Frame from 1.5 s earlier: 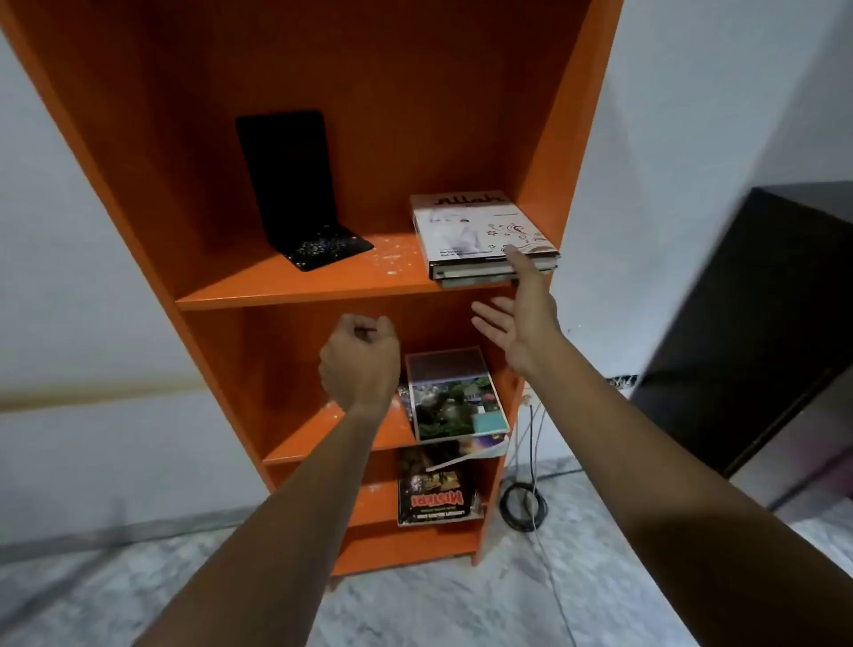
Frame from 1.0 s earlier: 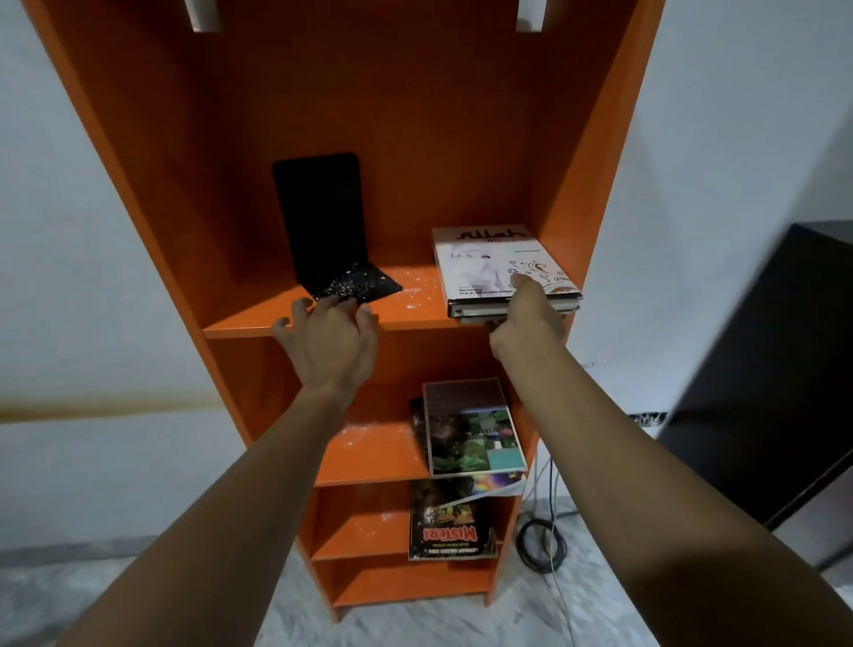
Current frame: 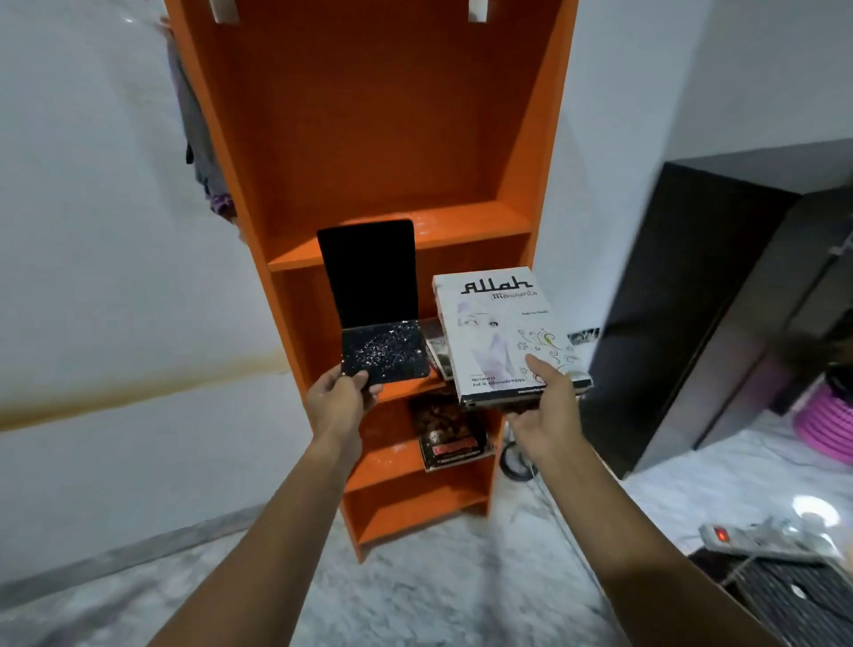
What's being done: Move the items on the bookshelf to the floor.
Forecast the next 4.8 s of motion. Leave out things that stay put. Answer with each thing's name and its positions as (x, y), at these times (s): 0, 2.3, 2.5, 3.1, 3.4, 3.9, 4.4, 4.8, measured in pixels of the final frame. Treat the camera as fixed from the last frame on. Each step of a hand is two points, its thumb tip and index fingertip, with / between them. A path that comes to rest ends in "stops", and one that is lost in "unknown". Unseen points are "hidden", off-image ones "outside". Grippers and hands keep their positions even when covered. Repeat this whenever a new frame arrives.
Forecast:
black metal bookend: (376, 310) (416, 608) stops
book stack with white 'Allah' cover: (504, 332) (468, 602) (468, 602) (468, 602) (468, 602) (468, 602) (468, 602) hidden
worn dark 'Misteri' book: (450, 430) hidden (447, 427) (415, 432) (412, 431) (407, 479) (415, 537) (460, 541)
book stack with blue and green garden cover: (435, 347) (435, 347) (435, 347) (435, 347) (464, 339) (484, 418) (494, 573) (475, 576)
left hand: (362, 379)/(361, 366) (419, 489)/(424, 485) (404, 468)/(413, 476) (412, 454)/(414, 454) (404, 455)/(406, 451) (397, 518)/(388, 496) (410, 561)/(400, 535) (451, 544)/(455, 544)

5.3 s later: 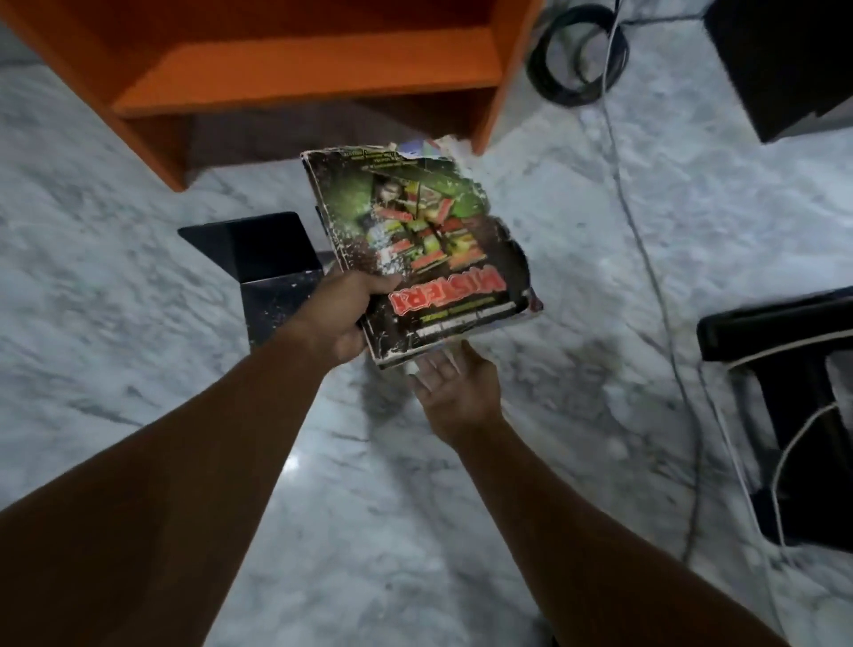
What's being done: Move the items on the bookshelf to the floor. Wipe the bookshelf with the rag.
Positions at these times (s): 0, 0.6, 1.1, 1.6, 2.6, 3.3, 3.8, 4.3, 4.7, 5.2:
worn dark 'Misteri' book: (417, 243) (320, 20) hidden hidden hidden hidden hidden hidden hidden hidden
left hand: (401, 286)/(406, 277) (162, 283)/(233, 160) unknown
right hand: (454, 345)/(434, 336) (383, 178)/(393, 206) unknown

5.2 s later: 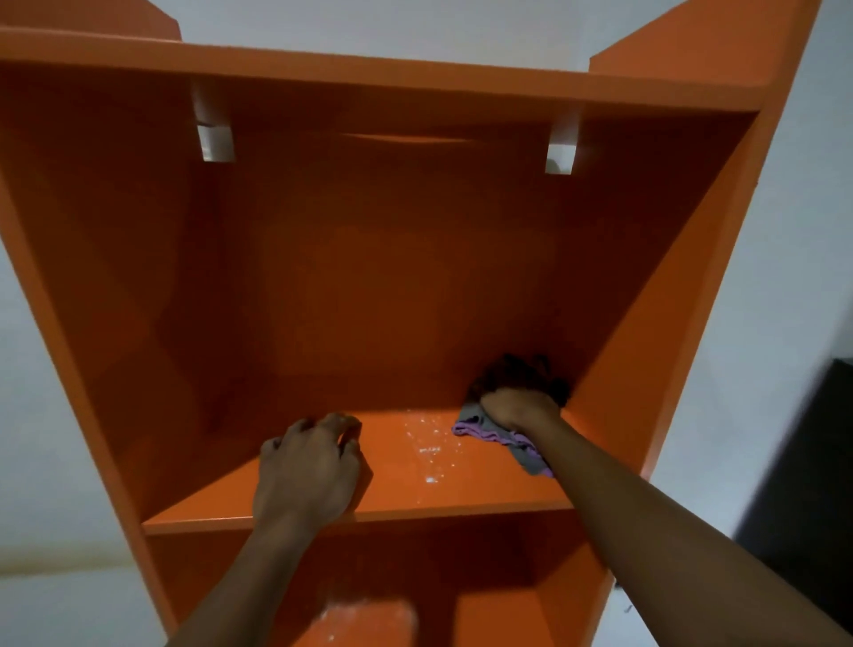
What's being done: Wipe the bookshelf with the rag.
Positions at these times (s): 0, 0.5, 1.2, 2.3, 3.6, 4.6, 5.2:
gray and purple rag: (509, 411) (436, 423) (363, 535) (259, 412) (226, 576) (540, 541) (505, 643)
left hand: (347, 431)/(354, 410) (346, 427)/(351, 413) (189, 495)/(123, 492) (145, 494)/(148, 473) (181, 627)/(188, 509) (393, 613)/(373, 495) outside
right hand: (488, 388)/(491, 397) (403, 406)/(393, 389) (367, 470)/(344, 439) (231, 396)/(246, 383) (236, 545)/(240, 485) (564, 507)/(557, 470) (523, 593)/(520, 578)

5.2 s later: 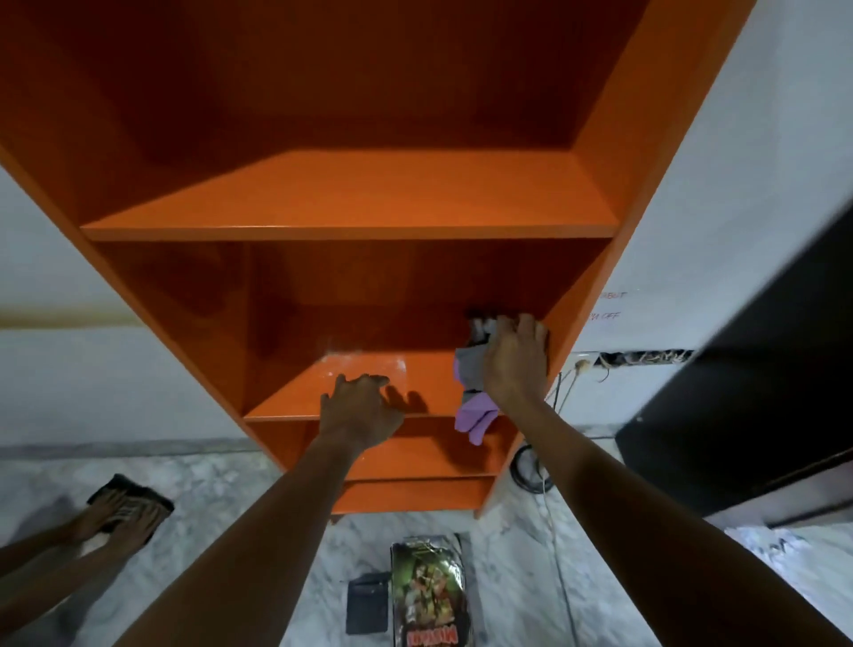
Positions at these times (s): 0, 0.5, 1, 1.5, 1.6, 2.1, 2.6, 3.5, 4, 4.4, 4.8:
gray and purple rag: (477, 376) (484, 328) (382, 324) (348, 387) (346, 393) (341, 370) (354, 342) (272, 418) (292, 436) (257, 424) (403, 418)
left hand: (392, 411)/(387, 378) (364, 404)/(327, 370) (362, 398)/(319, 359) (345, 420)/(317, 364) (329, 422)/(314, 375) (252, 401)/(215, 407) (254, 404)/(246, 404) (248, 403)/(250, 410) (230, 463)/(238, 416) (228, 467)/(231, 415) (355, 460)/(343, 411)
right hand: (499, 341)/(500, 333) (460, 353)/(476, 347) (379, 345)/(372, 311) (365, 405)/(349, 375) (362, 419)/(347, 383) (355, 368)/(349, 334) (336, 339)/(354, 341) (279, 422)/(267, 405) (301, 417)/(301, 399) (265, 428)/(260, 401) (409, 419)/(407, 402)

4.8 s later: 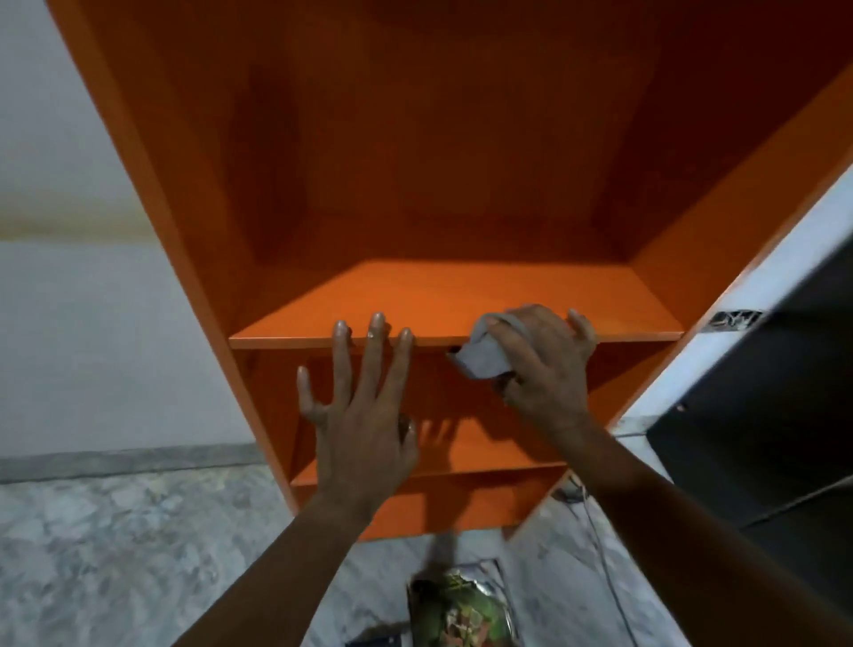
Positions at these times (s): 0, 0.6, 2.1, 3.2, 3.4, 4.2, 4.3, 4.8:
gray and purple rag: (488, 350) (521, 456) (455, 398) (411, 387) (390, 401) (385, 490) (390, 445) (357, 403)
left hand: (406, 427)/(399, 329) (444, 498)/(426, 447) (442, 441)/(441, 408) (336, 443)/(325, 422) (335, 445)/(322, 422) (289, 476)/(272, 459) (287, 474)/(278, 458) (290, 474)/(280, 461)
right hand: (494, 354)/(498, 319) (548, 436)/(541, 421) (436, 394)/(437, 392) (394, 380)/(402, 381) (373, 398)/(378, 375) (379, 462)/(355, 447) (390, 419)/(377, 404) (318, 387)/(328, 391)

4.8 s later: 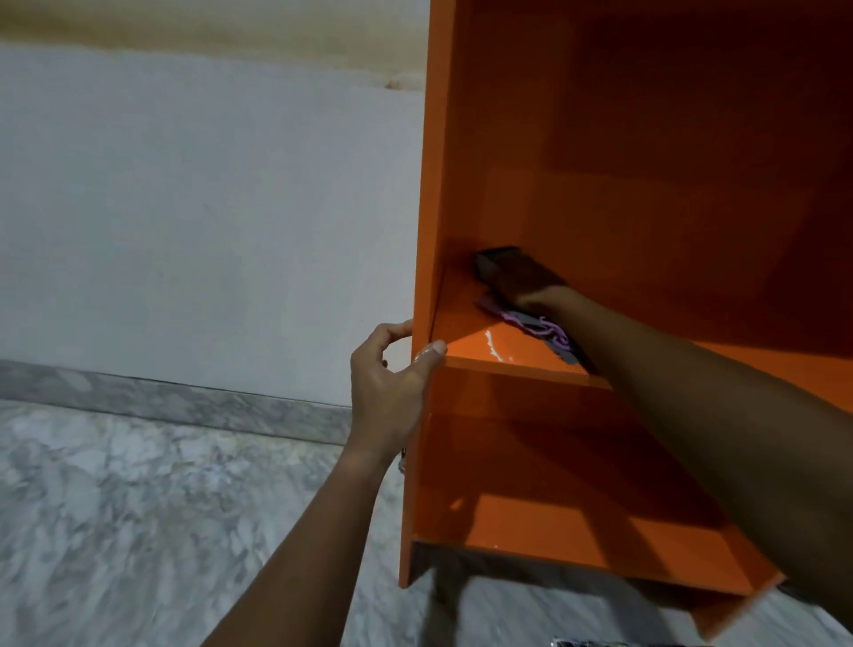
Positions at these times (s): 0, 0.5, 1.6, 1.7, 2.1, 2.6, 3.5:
gray and purple rag: (517, 304) (488, 316) (470, 401) (511, 403) (614, 396) (598, 331) (834, 444)
left hand: (439, 334)/(422, 324) (443, 331)/(426, 321) (432, 374)/(431, 356) (462, 393)/(452, 334) (514, 411)/(479, 347) (577, 353)/(544, 363) (648, 372)/(581, 325)
right hand: (471, 269)/(477, 286) (448, 277)/(445, 290) (464, 408)/(448, 364) (522, 395)/(498, 355) (602, 322)/(610, 339) (566, 291)/(557, 279) (838, 369)/(835, 382)

